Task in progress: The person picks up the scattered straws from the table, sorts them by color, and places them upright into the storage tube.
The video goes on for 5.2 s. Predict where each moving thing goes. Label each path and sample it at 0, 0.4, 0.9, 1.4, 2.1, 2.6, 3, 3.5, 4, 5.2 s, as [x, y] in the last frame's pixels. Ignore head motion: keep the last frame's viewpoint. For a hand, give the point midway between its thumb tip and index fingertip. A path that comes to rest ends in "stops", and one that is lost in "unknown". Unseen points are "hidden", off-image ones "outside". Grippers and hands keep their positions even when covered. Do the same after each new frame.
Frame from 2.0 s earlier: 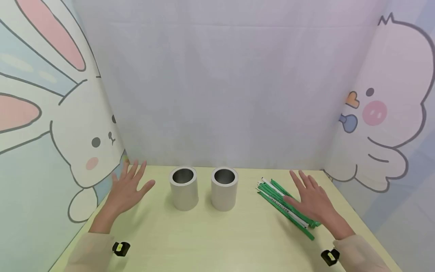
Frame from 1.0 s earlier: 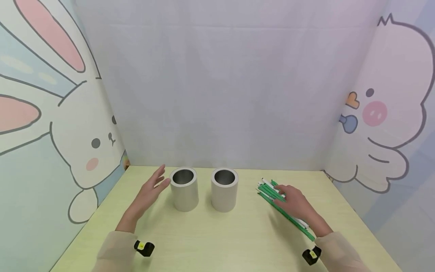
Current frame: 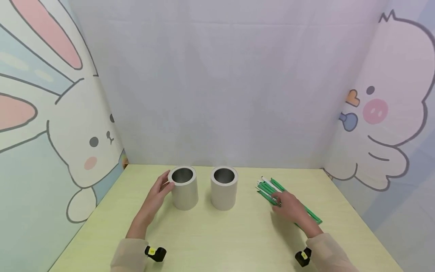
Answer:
green wrapped straw: [285, 214] [285, 214] [285, 214] [283, 213] [271, 204] [251, 186] [222, 164] [195, 144] [190, 152] [179, 172]
right hand: [274, 205] [275, 207] [277, 208] [277, 208] [264, 199] [248, 181] [221, 159] [194, 138] [188, 146] [219, 153]

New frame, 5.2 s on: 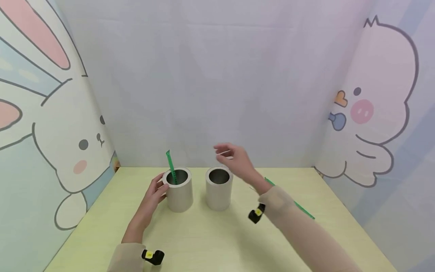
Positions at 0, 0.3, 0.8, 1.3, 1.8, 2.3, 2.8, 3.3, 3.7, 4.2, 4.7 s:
green wrapped straw: [290, 198] [290, 198] [290, 198] [290, 198] [289, 198] [288, 198] [275, 181] [245, 168] [216, 154] [187, 141] [178, 157]
right hand: [215, 154] [253, 163] [283, 184] [288, 192] [287, 194] [286, 194] [273, 176] [246, 164] [216, 149] [187, 137] [177, 154]

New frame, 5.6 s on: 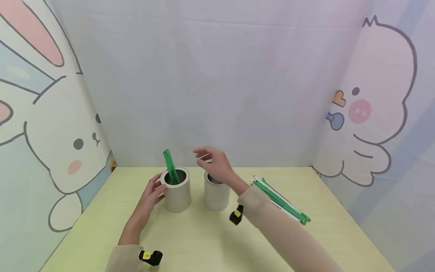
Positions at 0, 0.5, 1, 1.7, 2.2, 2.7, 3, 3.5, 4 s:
green wrapped straw: [286, 199] [286, 199] [286, 199] [285, 198] [285, 199] [284, 196] [280, 186] [246, 163] [199, 145]
right hand: [195, 157] [257, 165] [284, 188] [282, 195] [283, 194] [283, 192] [277, 182] [244, 159] [198, 140]

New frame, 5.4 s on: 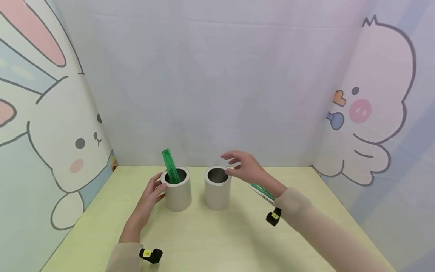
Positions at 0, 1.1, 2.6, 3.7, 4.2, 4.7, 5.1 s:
green wrapped straw: hidden [275, 201] [271, 194] [185, 141] [176, 155] [175, 170] [175, 170]
right hand: [223, 166] [271, 200] [264, 188] [184, 137] [174, 150] [178, 156] [212, 164]

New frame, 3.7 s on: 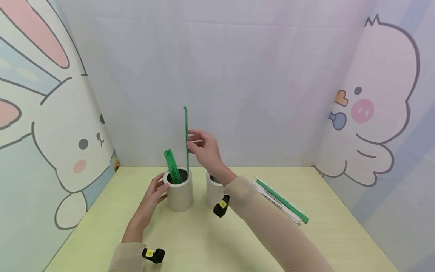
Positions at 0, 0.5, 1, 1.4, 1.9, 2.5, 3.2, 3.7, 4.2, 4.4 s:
green wrapped straw: [187, 141] [178, 155] [177, 170] [177, 170] [177, 170] [177, 170] hidden hidden hidden hidden
right hand: [186, 137] [176, 150] [180, 157] [214, 165] [260, 181] [276, 196] [276, 197] [277, 196] stops

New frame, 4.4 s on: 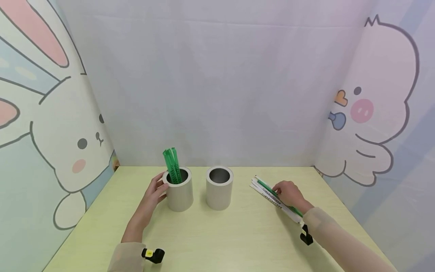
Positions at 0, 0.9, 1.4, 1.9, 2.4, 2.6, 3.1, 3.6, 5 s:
green wrapped straw: [281, 199] [258, 181] [211, 152] [185, 143] [178, 164] [177, 170] hidden hidden hidden
right hand: [278, 195] [254, 174] [210, 146] [184, 137] [179, 152] [185, 150] [227, 158] [264, 175] [277, 195]

